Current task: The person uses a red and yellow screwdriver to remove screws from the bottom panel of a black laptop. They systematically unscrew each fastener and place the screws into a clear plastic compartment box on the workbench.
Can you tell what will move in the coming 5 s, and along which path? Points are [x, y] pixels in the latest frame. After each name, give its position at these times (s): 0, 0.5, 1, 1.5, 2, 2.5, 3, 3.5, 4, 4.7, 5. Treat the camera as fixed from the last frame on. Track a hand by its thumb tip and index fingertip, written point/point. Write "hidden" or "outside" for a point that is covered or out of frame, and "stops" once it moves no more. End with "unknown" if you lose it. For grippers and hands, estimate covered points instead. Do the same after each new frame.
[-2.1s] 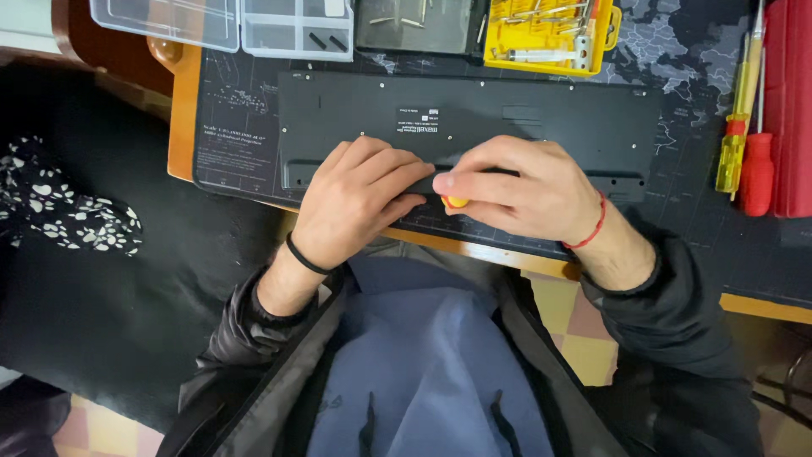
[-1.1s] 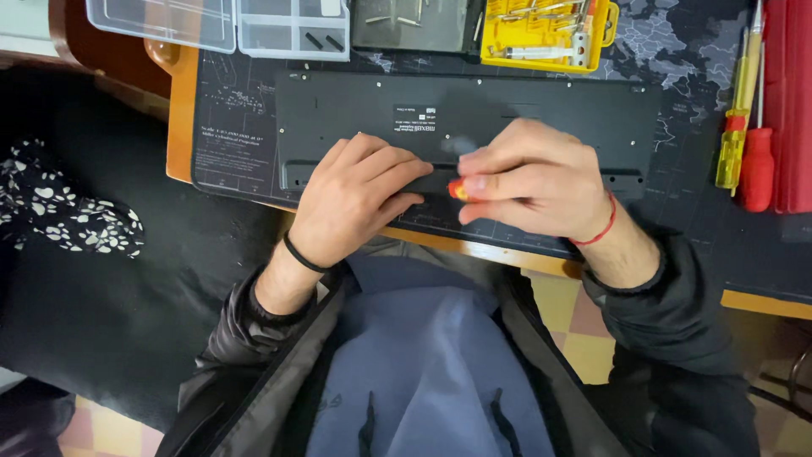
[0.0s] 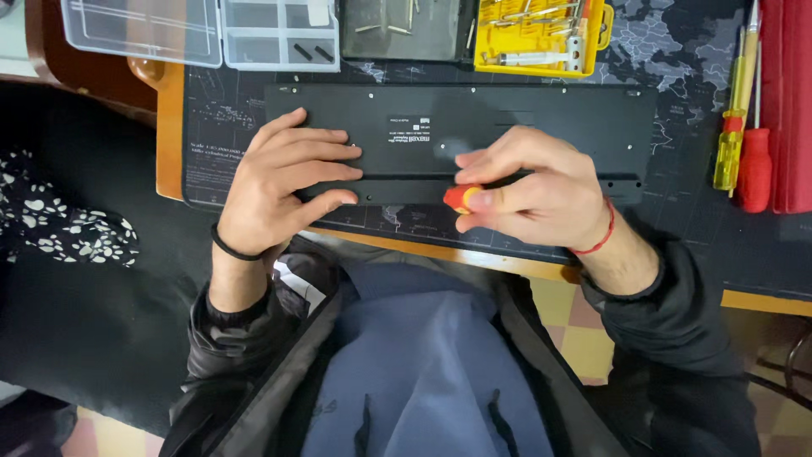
red and yellow screwdriver: [462, 198] [453, 196] [447, 202] [453, 217] [496, 196] [515, 167] [517, 163] [530, 150] [522, 129] outside outside
left hand: [361, 194]/[354, 175] [364, 196]/[356, 179] [364, 195]/[354, 178] [365, 194]/[356, 178] [362, 195]/[357, 178] [422, 196]/[421, 181] [425, 204]/[429, 187] [414, 202]/[437, 198] [318, 160]/[319, 142] [262, 134]/[289, 126] [258, 121]/[270, 110]
right hand: [460, 209]/[469, 200] [453, 217]/[453, 201] [440, 222]/[441, 219] [446, 222]/[439, 217] [482, 209]/[489, 177] [499, 176]/[517, 132] [501, 171]/[519, 123] [520, 158]/[539, 110] [518, 150]/[544, 97] outside outside

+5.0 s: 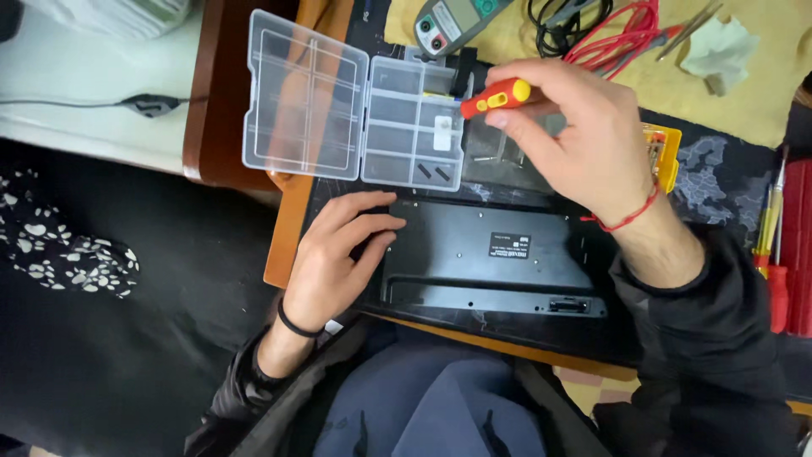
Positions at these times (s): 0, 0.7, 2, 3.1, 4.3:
red and yellow screwdriver: [494, 99] [493, 92] [670, 294] [676, 291] [665, 313]
black keyboard: [523, 259] [523, 259] [541, 258] stops
left hand: [388, 231]/[401, 223] [388, 231]/[397, 222] [587, 323]/[600, 308] [600, 308]/[606, 317] [567, 314]/[571, 294]
right hand: [490, 115]/[494, 84] [489, 108]/[496, 75] [672, 304]/[672, 272] [676, 297]/[676, 274] [663, 319]/[660, 298]

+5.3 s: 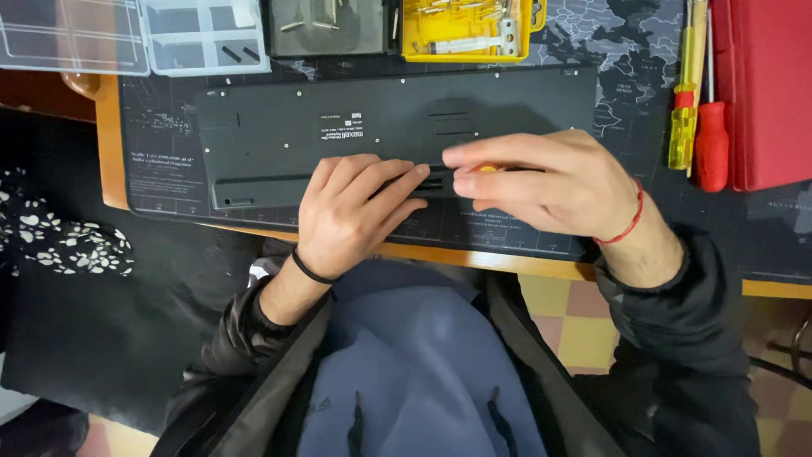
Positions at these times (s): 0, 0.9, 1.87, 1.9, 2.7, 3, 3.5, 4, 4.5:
red and yellow screwdriver: [480, 170] [472, 193] [482, 184] [481, 184] [477, 193] [477, 193] [477, 195] [479, 192] [481, 200]
right hand: [470, 193]/[461, 185] [485, 200]/[473, 193] [471, 209]/[491, 189] [473, 208]/[496, 185] [482, 206]/[478, 198] [479, 236]/[481, 197] [485, 209]/[482, 199] [479, 204]/[492, 191] [485, 210]/[508, 202]

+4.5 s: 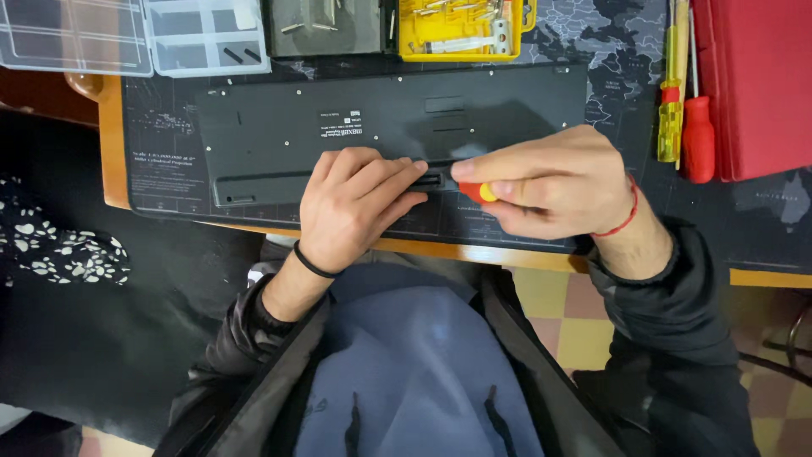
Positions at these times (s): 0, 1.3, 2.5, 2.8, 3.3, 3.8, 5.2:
red and yellow screwdriver: [477, 190] [475, 193] [445, 161] [426, 160] [392, 176] [391, 187] outside
black keyboard: [393, 135] [393, 135] [338, 133] stops
left hand: [425, 189]/[423, 164] [425, 186]/[421, 163] [369, 190]/[374, 164] [370, 183]/[370, 164] [364, 173]/[360, 156] [378, 195]/[376, 164] [241, 165]/[227, 149]
right hand: [482, 201]/[504, 191] [464, 218]/[466, 183] [446, 181]/[456, 136] [428, 181]/[432, 136] [402, 180]/[387, 173] [397, 193]/[384, 186] outside

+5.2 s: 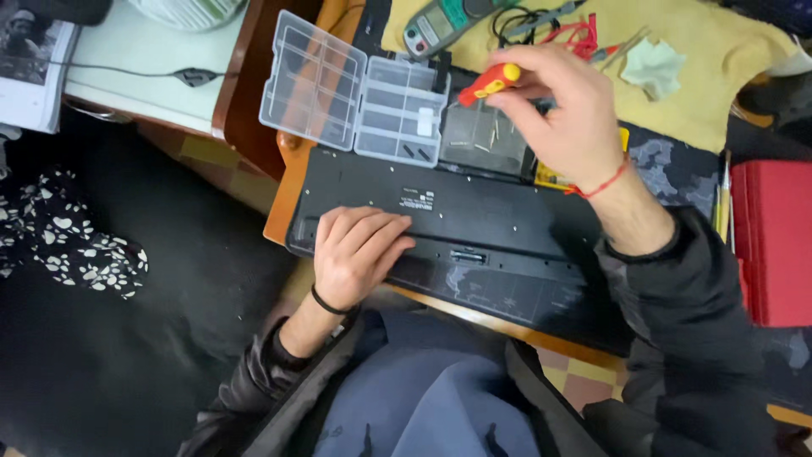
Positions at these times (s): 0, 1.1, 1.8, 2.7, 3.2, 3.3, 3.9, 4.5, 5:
red and yellow screwdriver: [488, 84] [449, 73] [560, 154] [604, 244] [596, 254] [597, 255] [614, 254] [598, 259] [589, 263]
left hand: [413, 237]/[407, 223] [393, 223]/[400, 220] [393, 219]/[401, 219] [531, 278]/[545, 251] [535, 274]/[546, 256] [537, 269]/[547, 259] [538, 262]/[548, 264] [535, 273]/[536, 255] [532, 274]/[535, 257]
right hand: [492, 94]/[492, 62] [449, 85]/[445, 57] [565, 159]/[578, 124] [606, 254]/[613, 224] [597, 266]/[603, 239] [596, 266]/[603, 239] [614, 263]/[623, 237] [599, 267]/[603, 244] [602, 271]/[589, 246]

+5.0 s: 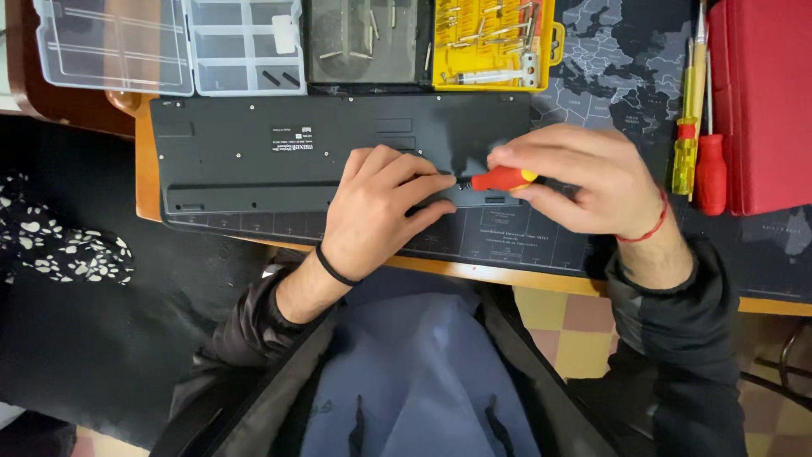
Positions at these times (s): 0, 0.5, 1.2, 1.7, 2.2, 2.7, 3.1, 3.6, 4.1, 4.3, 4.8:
red and yellow screwdriver: [501, 179] [497, 177] [472, 188] [483, 179] [485, 181] [485, 186] [479, 183] [473, 193] [464, 196] [470, 186] [480, 195]
left hand: [452, 202]/[449, 181] [452, 199]/[457, 184] [453, 199]/[451, 175] [450, 203]/[446, 172] [445, 204]/[448, 173] [444, 203]/[451, 165] stops
right hand: [518, 186]/[498, 158] [513, 175]/[493, 152] [473, 198]/[462, 177] [477, 189]/[481, 172] [473, 190]/[491, 183] [471, 198]/[489, 182] [469, 201]/[480, 184] [464, 202]/[464, 196] [464, 202]/[462, 201] [461, 193]/[470, 186] [461, 199]/[463, 190]

